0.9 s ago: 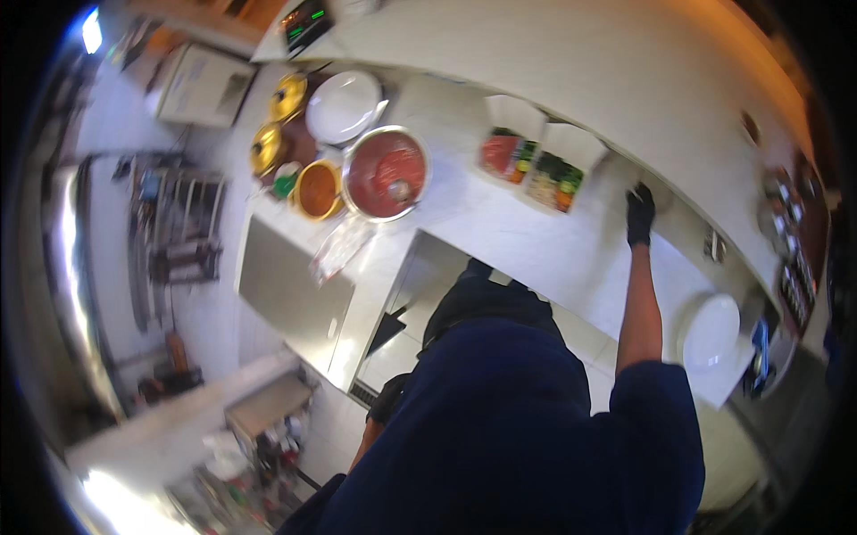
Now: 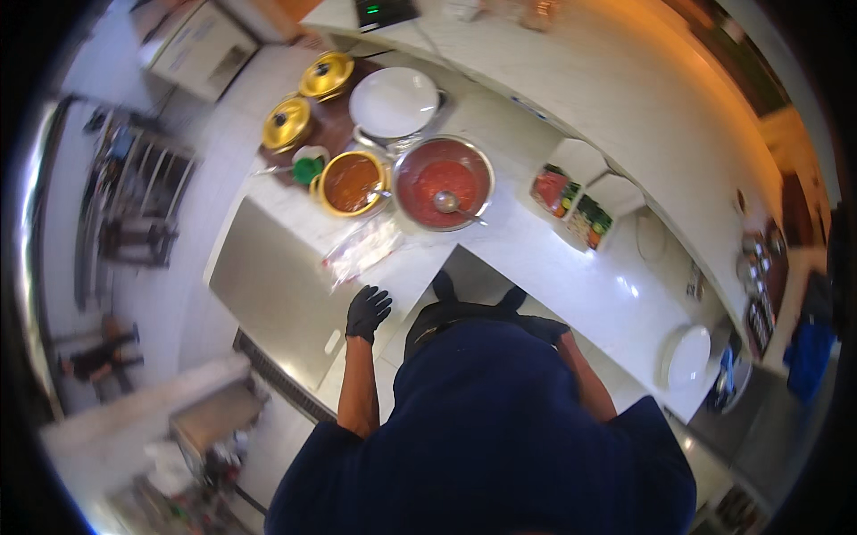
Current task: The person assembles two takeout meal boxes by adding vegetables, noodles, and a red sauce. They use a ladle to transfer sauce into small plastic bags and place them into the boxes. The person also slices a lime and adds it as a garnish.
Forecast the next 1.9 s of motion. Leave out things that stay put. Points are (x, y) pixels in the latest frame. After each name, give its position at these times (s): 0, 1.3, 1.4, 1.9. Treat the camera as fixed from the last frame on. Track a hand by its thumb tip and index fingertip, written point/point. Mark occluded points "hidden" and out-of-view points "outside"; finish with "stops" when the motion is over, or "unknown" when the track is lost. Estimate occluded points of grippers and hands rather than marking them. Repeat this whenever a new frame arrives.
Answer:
left hand: (368, 287)/(381, 287) (438, 203)/(442, 199) (444, 214)/(449, 211) (441, 293)/(444, 293)
right hand: (518, 328)/(517, 326) (520, 361)/(519, 358) (521, 362)/(520, 358) (577, 321)/(570, 318)

